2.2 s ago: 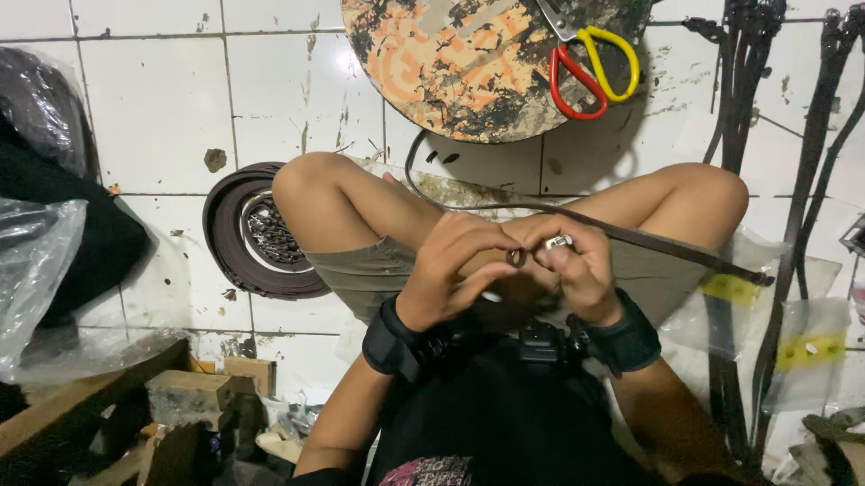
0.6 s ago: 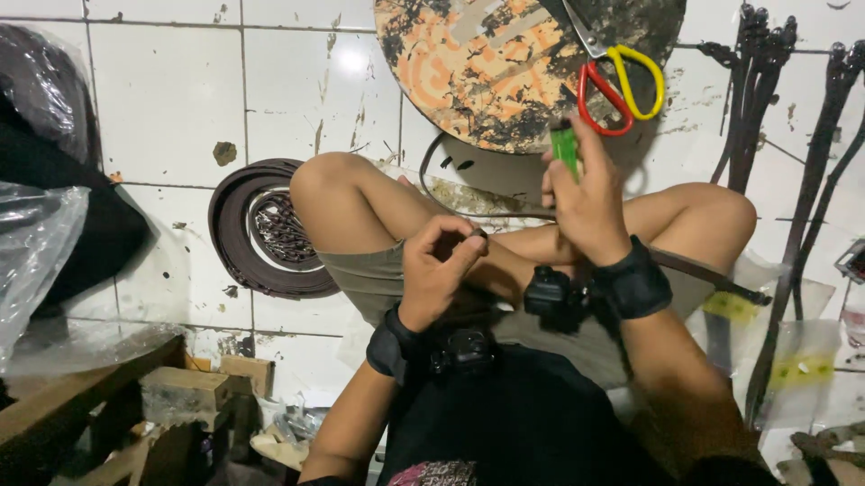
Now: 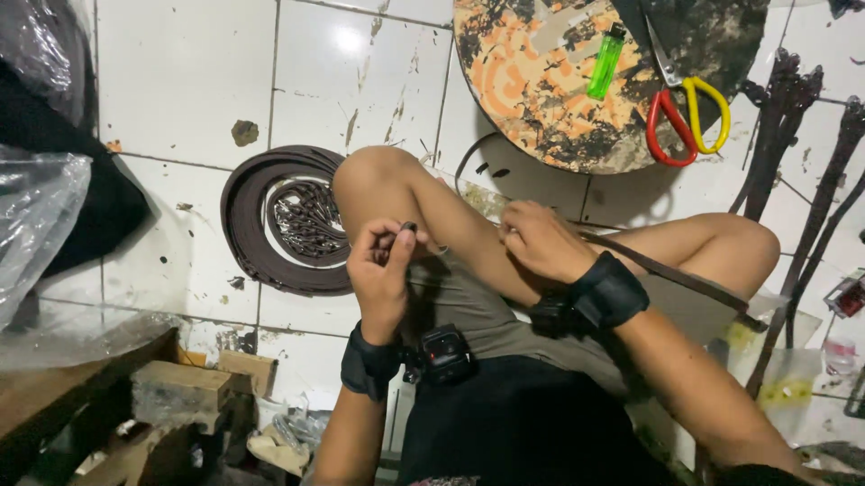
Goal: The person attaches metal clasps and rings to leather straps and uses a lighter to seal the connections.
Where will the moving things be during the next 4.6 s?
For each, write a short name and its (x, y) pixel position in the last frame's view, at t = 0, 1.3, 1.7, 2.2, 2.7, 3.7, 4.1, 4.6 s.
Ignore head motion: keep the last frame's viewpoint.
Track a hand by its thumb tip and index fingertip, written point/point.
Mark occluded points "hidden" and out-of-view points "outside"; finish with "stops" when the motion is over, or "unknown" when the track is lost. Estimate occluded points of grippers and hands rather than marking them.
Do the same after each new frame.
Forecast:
brown leather strap with buckle: (601, 243) (599, 282) (599, 308) (581, 321) (569, 323) (465, 279) (524, 265) (539, 219)
small leather keeper loop: (408, 228) (575, 292) (534, 236) (530, 243) (539, 257) hidden hidden hidden
left hand: (406, 233)/(404, 231) (582, 308)/(575, 297) (527, 246)/(521, 222) (529, 255)/(529, 228) (529, 263)/(539, 239) (197, 169)/(217, 160) (528, 260)/(536, 223) (521, 220)/(529, 191)
right hand: (508, 231)/(505, 227) (599, 219)/(573, 206) (602, 261)/(582, 272) (558, 281)/(548, 298) (545, 281)/(536, 297) (565, 320)/(561, 315) (584, 301)/(574, 293) (650, 314)/(645, 307)

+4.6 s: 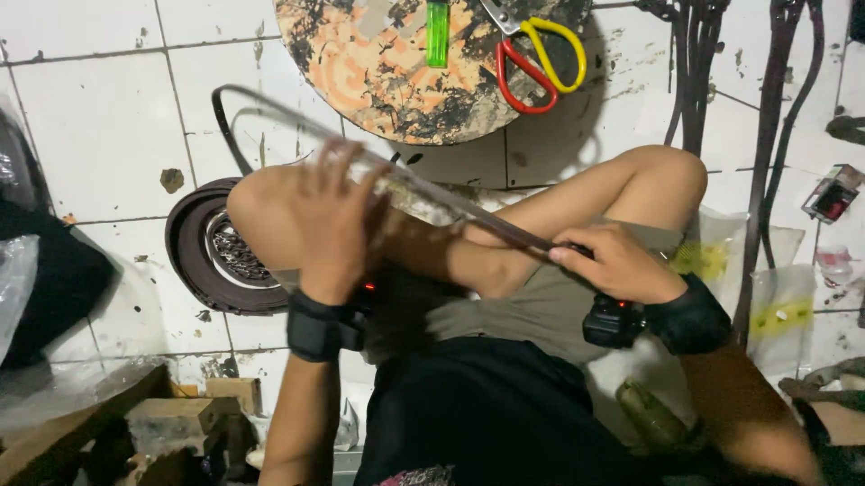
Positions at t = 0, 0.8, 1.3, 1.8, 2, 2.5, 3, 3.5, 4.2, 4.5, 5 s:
brown leather strap with buckle: (432, 192) (470, 197) outside hidden hidden hidden hidden hidden hidden hidden hidden
brown leather strap with buckle: hidden hidden hidden hidden hidden hidden (203, 315) (188, 307) (111, 253) (237, 161) (427, 177)
left hand: (388, 198)/(383, 168) (341, 171)/(319, 184) outside outside (72, 188)/(61, 168) (213, 329)/(188, 333) (210, 322)/(207, 327) (204, 314)/(196, 319) (123, 292)/(84, 270) (370, 260)/(377, 231) (419, 248)/(420, 221)
right hand: (559, 258)/(559, 252) (673, 219)/(662, 208) outside outside (563, 127)/(554, 122) (359, 249)/(357, 242) (354, 261)/(353, 253) (371, 259)/(369, 253) (405, 253)/(398, 236) (406, 248)/(392, 187) (516, 233)/(517, 226)

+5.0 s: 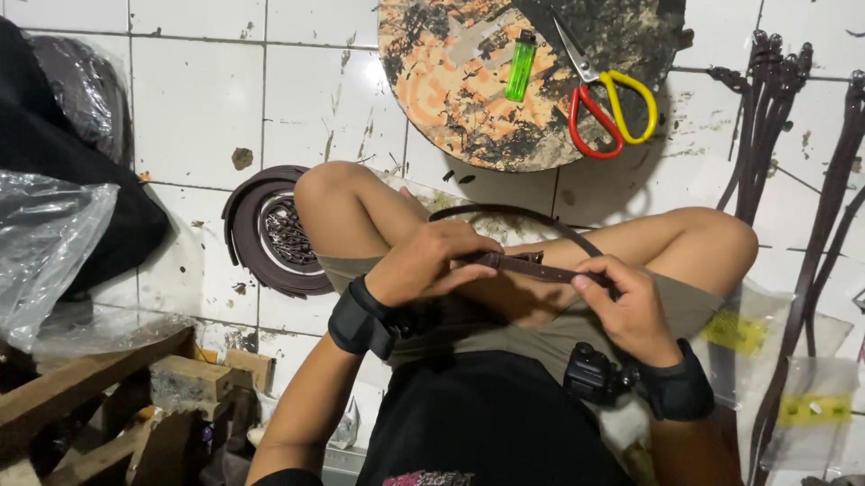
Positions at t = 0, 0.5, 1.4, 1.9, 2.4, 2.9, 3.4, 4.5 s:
green lighter: (520, 66) (520, 66) (520, 66) (520, 66) (520, 66) (520, 66) (520, 66) (526, 249)
brown leather strap with buckle: (507, 211) (523, 225) (512, 223) (504, 219) (525, 226) (509, 222) (456, 222) (481, 230)
left hand: (490, 276)/(496, 250) (506, 289)/(512, 269) (527, 299)/(533, 274) (485, 303)/(483, 285) (466, 273)/(469, 244) (481, 256)/(485, 216) (420, 237)/(420, 204) (470, 239)/(483, 223)
right hand: (578, 280)/(579, 274) (570, 289)/(576, 286) (563, 298)/(567, 308) (574, 304)/(580, 312) (606, 281)/(608, 257) (549, 235)/(543, 213) (523, 129)/(531, 85) (520, 253)/(511, 248)

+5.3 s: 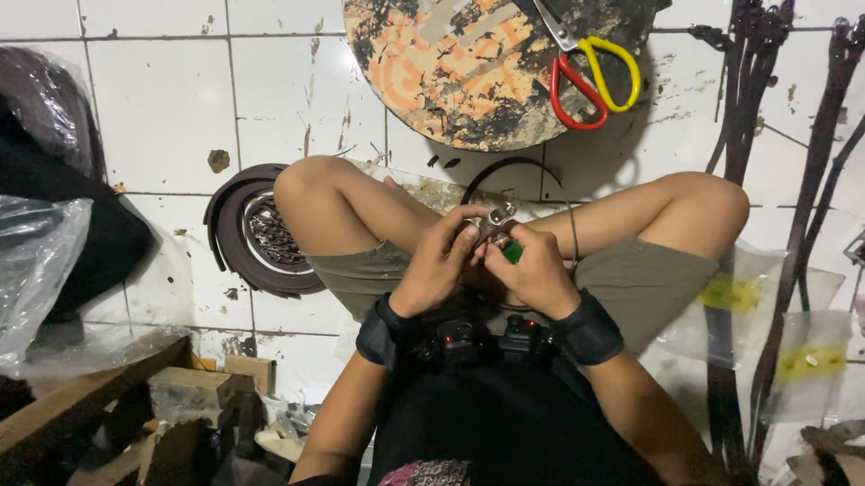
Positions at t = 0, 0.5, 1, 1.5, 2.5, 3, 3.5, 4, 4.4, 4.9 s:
green lighter: (511, 250) (509, 252) (509, 253) (508, 253) (530, 249) (523, 242) (523, 245) (511, 245) (510, 246) (528, 231)
right hand: (489, 247)/(491, 241) (487, 249)/(485, 241) (486, 249)/(487, 240) (486, 249)/(486, 240) (502, 248)/(510, 239) (494, 238)/(504, 234) (501, 233)/(500, 234) (489, 243)/(496, 233) (487, 243)/(496, 234) (504, 231)/(513, 217)

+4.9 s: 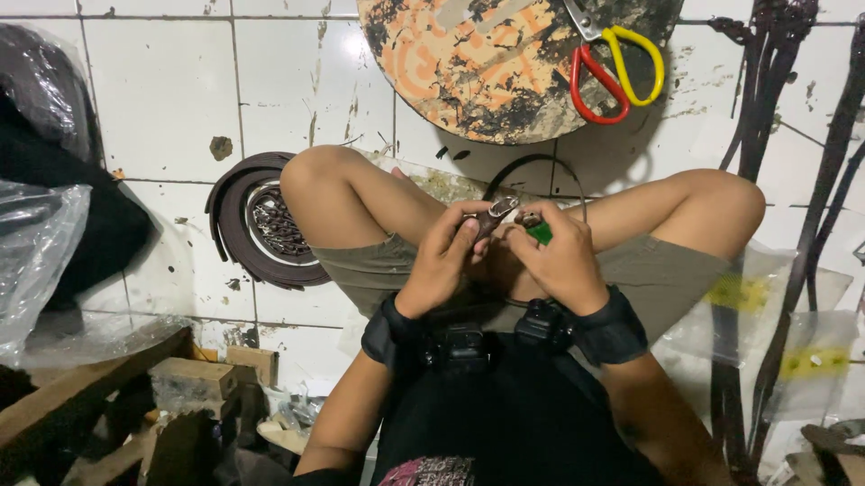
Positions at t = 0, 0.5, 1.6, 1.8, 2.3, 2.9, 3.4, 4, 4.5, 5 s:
green lighter: (538, 229) (558, 227) (553, 229) (553, 230) (552, 230) (548, 238) (547, 236) (546, 236) (560, 224) (545, 238)
brown leather strap with buckle: (493, 217) (502, 234) (497, 235) (497, 236) (498, 236) (496, 238) (495, 239) (495, 239) (503, 226) (494, 222)
left hand: (476, 223)/(493, 210) (490, 237)/(510, 229) (487, 250)/(500, 228) (491, 248)/(502, 229) (493, 249)/(500, 229) (490, 249)/(498, 233) (483, 249)/(502, 235) (491, 250)/(497, 234) (493, 239)/(503, 216) (489, 234)/(493, 210)

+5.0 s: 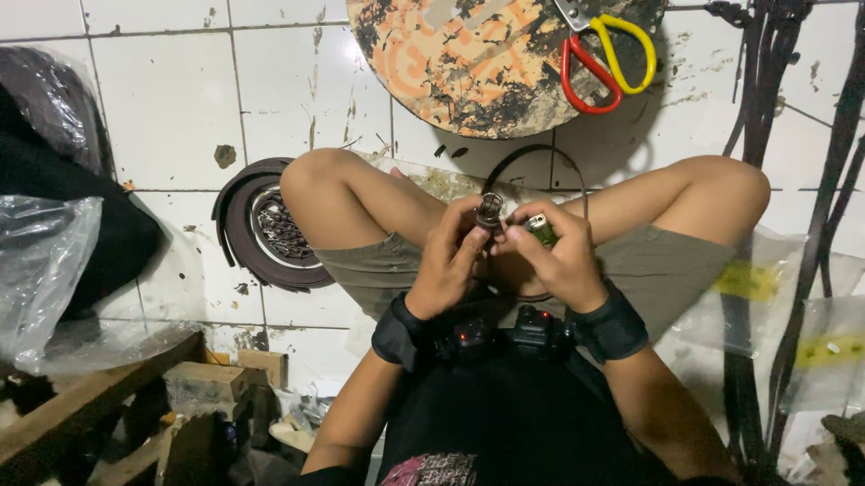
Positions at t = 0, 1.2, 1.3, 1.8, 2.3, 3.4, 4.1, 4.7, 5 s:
green lighter: (541, 231) (554, 230) (574, 222) (615, 208) (580, 215) (528, 229) (568, 217) (550, 220) (532, 233)
brown leather strap with buckle: (489, 216) (508, 222) (513, 228) (525, 222) (507, 203) (508, 212) (510, 207) (494, 201) (502, 204)
left hand: (484, 228)/(487, 205) (497, 228)/(499, 227) (496, 225)/(507, 221) (510, 234)/(513, 219) (489, 213)/(489, 203) (497, 221)/(499, 203) (487, 212)/(492, 230) (483, 214)/(499, 221) (487, 217)/(493, 204)
right hand: (514, 231)/(512, 222) (517, 230)/(518, 205) (536, 217)/(536, 206) (586, 194)/(589, 210) (604, 187)/(575, 195) (501, 224)/(509, 230) (536, 214)/(538, 198) (527, 215)/(527, 215) (510, 224)/(509, 225)

